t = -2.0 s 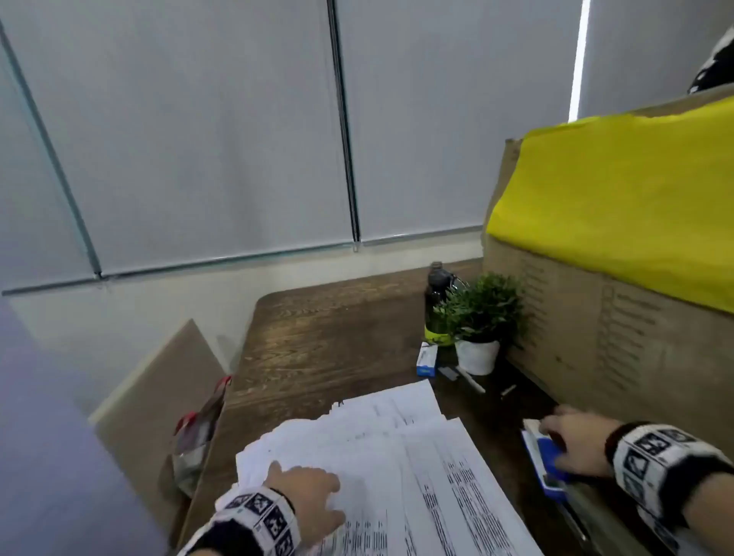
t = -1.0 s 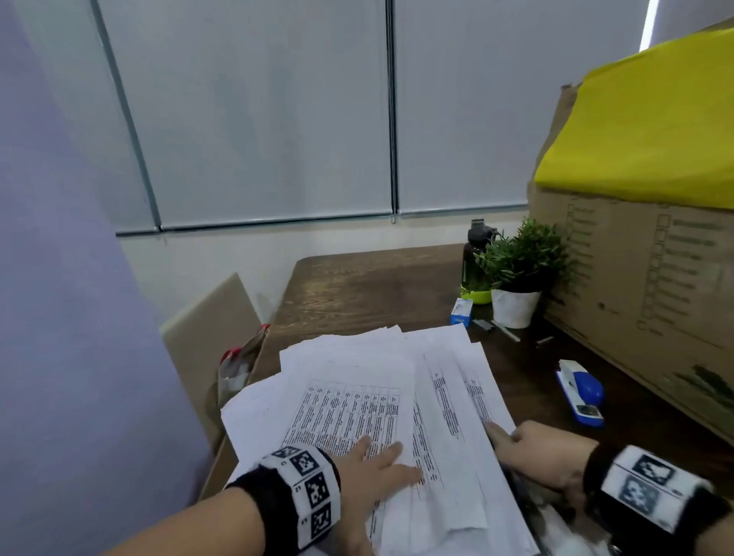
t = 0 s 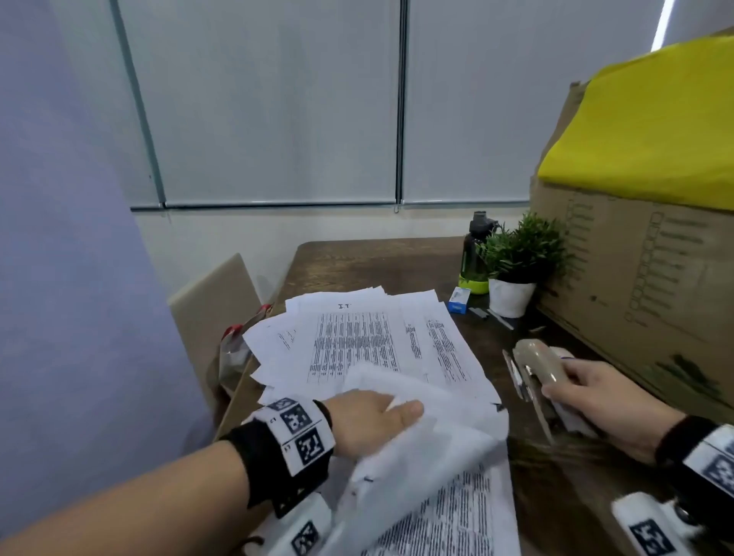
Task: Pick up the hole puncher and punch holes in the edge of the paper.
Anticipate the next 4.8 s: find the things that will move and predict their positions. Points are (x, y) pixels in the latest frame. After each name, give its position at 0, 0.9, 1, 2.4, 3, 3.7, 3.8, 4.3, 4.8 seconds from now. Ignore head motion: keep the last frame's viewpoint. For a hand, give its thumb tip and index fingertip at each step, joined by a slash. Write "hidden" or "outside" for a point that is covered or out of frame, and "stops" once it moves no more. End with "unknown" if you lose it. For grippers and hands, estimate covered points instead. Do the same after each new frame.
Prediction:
beige hole puncher: (544, 381) (551, 521) (537, 529) (509, 480) (495, 488) (560, 492) (550, 488) (517, 452) (459, 453)
stack of printed sheets marked IT: (424, 481) outside outside outside outside outside outside outside outside
left hand: (430, 403)/(398, 417) outside/(398, 499) outside/(411, 463) outside/(389, 487) outside/(453, 463) outside/(493, 474) outside/(494, 465) outside/(484, 452) (433, 441)/(421, 425)
right hand: (541, 393)/(531, 379) (540, 514)/(529, 501) (517, 515)/(514, 508) (484, 452)/(480, 441) (472, 468)/(473, 466) (526, 474)/(517, 446) (520, 472)/(513, 452) (496, 428)/(498, 428) (444, 444)/(421, 428)

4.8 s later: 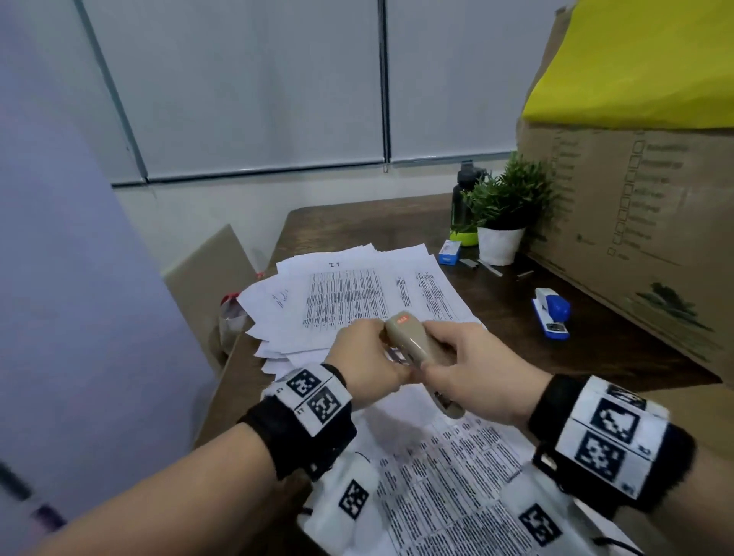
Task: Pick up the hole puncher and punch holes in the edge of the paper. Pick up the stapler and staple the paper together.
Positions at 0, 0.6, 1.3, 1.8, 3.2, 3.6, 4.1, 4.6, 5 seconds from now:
beige hole puncher: (422, 355) outside (383, 424) (592, 354) stops
blue and white stapler: (552, 313) (552, 313) (552, 313) (547, 313) (546, 191) (540, 248) (543, 247) (537, 238) (534, 216)
stack of printed sheets marked IT: (447, 481) (447, 481) (447, 481) (443, 464) (408, 277) (413, 301) (423, 283) (424, 283) (446, 283)
left hand: (416, 371)/(405, 359) (187, 401)/(188, 409) (237, 374)/(236, 390) (350, 421)/(348, 396) (312, 202)/(324, 190) (341, 239)/(302, 219) (333, 222)/(332, 213) (343, 212)/(327, 203) (356, 178)/(354, 109)
right hand: (424, 369)/(403, 357) (196, 429)/(208, 425) (442, 390)/(439, 385) (536, 301)/(550, 294) (494, 187)/(486, 192) (495, 265)/(486, 241) (502, 264)/(492, 237) (489, 250)/(480, 227) (489, 215)/(492, 220)

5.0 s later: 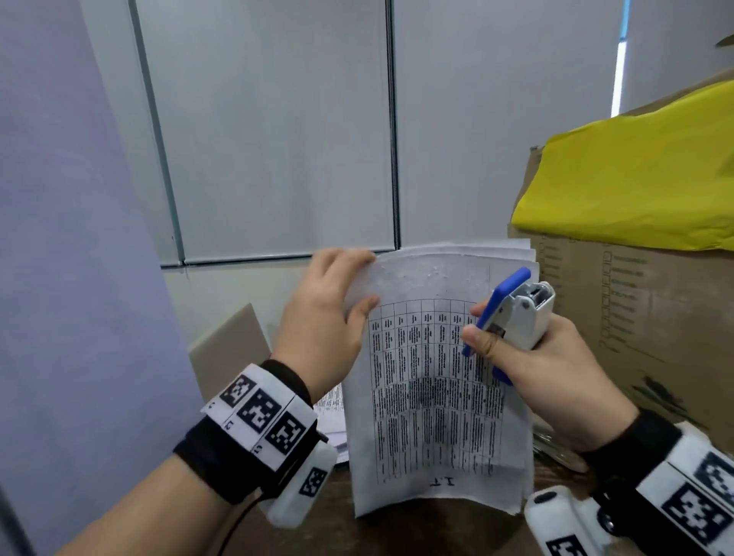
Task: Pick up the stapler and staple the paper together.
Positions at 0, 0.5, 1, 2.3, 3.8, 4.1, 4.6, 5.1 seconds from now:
blue and white stapler: (513, 321) (524, 336) (526, 334) (525, 332) (515, 330) (515, 336) (514, 335) (524, 295)
stack of printed sheets marked IT: (438, 378) (430, 382) (427, 383) (421, 379) (422, 395) (425, 398) (422, 399) (415, 406)
left hand: (369, 293)/(369, 249) (353, 267)/(355, 266) (364, 285)/(384, 267) (364, 262)/(367, 253) (339, 284)/(337, 289) (346, 285)/(348, 289) (341, 290)/(346, 294) (330, 293)/(336, 294)
right hand: (467, 328)/(474, 327) (481, 345)/(473, 327) (487, 348)/(474, 330) (486, 344)/(473, 326) (472, 332)/(467, 318) (471, 344)/(469, 327) (473, 342)/(468, 327) (476, 287)/(489, 284)

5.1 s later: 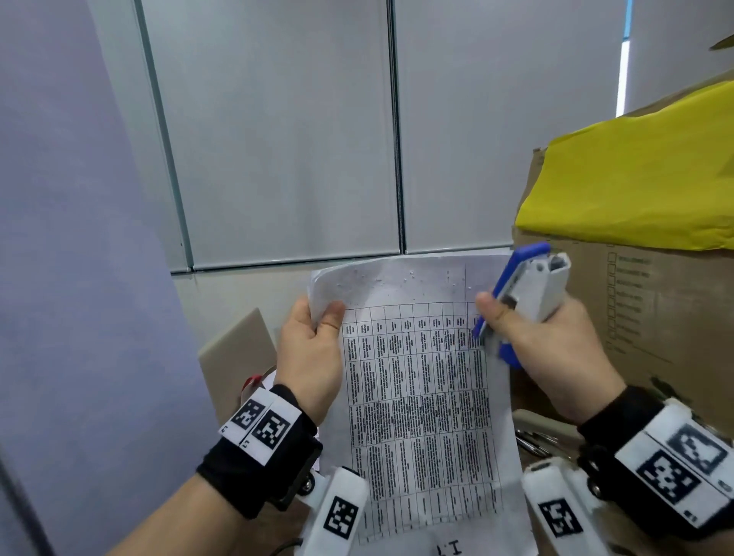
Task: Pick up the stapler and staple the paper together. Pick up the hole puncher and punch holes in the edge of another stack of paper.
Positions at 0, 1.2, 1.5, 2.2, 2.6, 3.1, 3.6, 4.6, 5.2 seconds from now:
beige hole puncher: (544, 433) (544, 433) (544, 433) (544, 433) (544, 433) (539, 436) (530, 469) (504, 441) (447, 517)
blue and white stapler: (525, 297) (490, 278) (466, 475) (487, 453) stops
stack of printed sheets marked IT: (419, 407) (390, 424) (332, 413) (493, 335) (540, 379) (544, 389) stops
stack of printed sheets marked IT: hidden hidden hidden (392, 364) (392, 364) (380, 366) (370, 374) (381, 489) outside
left hand: (335, 298)/(341, 298) (315, 324)/(318, 325) (281, 311)/(264, 305) (409, 315)/(400, 319) (405, 435)/(402, 420) (399, 407)/(391, 415) (379, 412)/(377, 426) (414, 490)/(398, 520) outside/(365, 515)
right hand: (477, 290)/(491, 287) (472, 251)/(475, 269) (450, 496)/(462, 473) (563, 322)/(556, 326) (550, 350)/(541, 347) (541, 439)/(529, 394) (526, 474)/(538, 465) (511, 449)/(521, 448) (440, 517)/(455, 522)

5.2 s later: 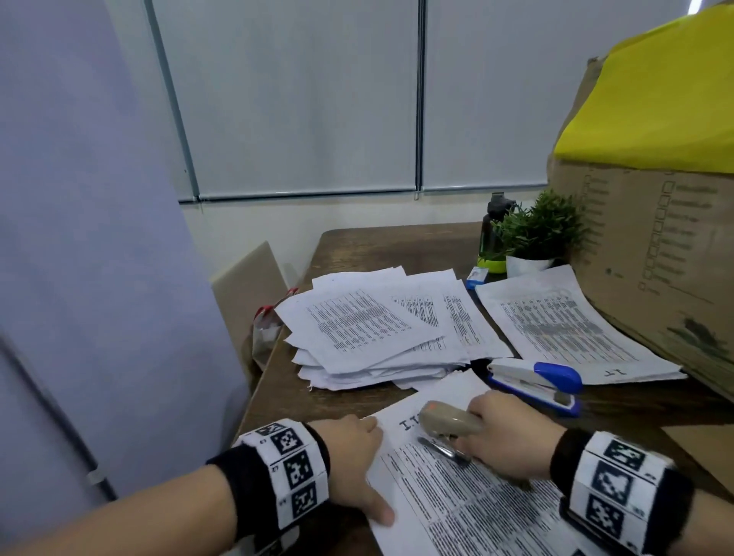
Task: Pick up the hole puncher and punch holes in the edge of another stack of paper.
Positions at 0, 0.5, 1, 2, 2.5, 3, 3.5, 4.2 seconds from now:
beige hole puncher: (464, 436) (427, 431) (407, 423) (474, 428) (444, 422) (431, 424) (477, 411) (472, 419)
stack of printed sheets marked IT: (476, 487) (459, 489) (445, 483) (469, 486) (465, 479) (451, 486) (472, 484) (471, 481)
left hand: (389, 520)/(379, 430) (390, 518)/(379, 423) (388, 524)/(382, 416) (425, 518)/(420, 409) (421, 527)/(412, 407) (421, 531)/(406, 407) (416, 517)/(404, 407) (421, 518)/(428, 409)
right hand: (455, 436)/(470, 440) (413, 413)/(432, 432) (404, 413)/(416, 429) (454, 415)/(464, 423) (433, 415)/(441, 420) (425, 411)/(432, 424) (452, 392)/(478, 415) (457, 413)/(457, 411)

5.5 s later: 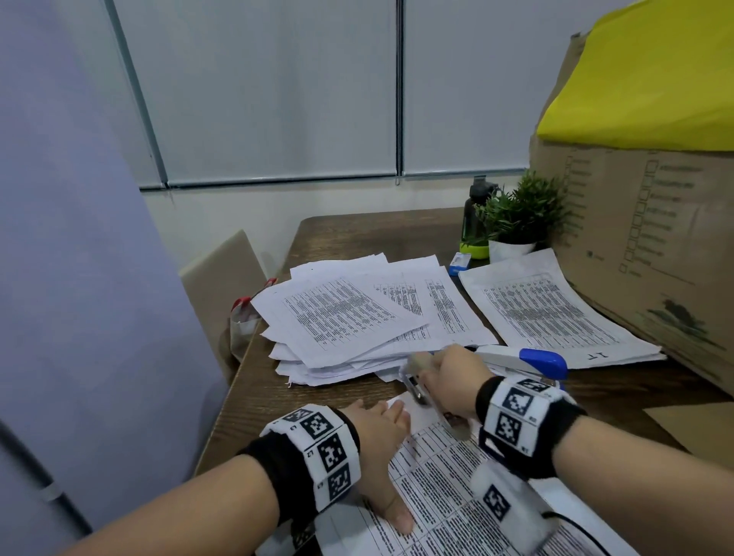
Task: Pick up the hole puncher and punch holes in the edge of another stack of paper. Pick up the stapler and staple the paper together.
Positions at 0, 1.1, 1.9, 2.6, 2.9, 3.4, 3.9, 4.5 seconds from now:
beige hole puncher: (429, 387) (167, 462) (593, 353) (617, 383) (638, 409) (638, 409) hidden hidden
blue and white stapler: (522, 363) (522, 363) (522, 363) (504, 358) (531, 320) (486, 400) (546, 259) (531, 316)
stack of printed sheets marked IT: (447, 487) (335, 505) (438, 491) (496, 504) (488, 532) (410, 498) (459, 331) (470, 306)
left hand: (410, 516)/(412, 401) (192, 439)/(192, 431) (351, 445)/(343, 421) (396, 500)/(379, 443) (387, 491)/(386, 448) (342, 376)/(349, 362) (355, 234)/(344, 220) (379, 222)/(366, 207)
right hand: (423, 371)/(431, 380) (265, 432)/(247, 434) (581, 349)/(586, 333) (503, 351)/(500, 346) (525, 311)/(510, 300) (475, 413)/(438, 386) (532, 251)/(513, 218) (518, 308)/(502, 269)

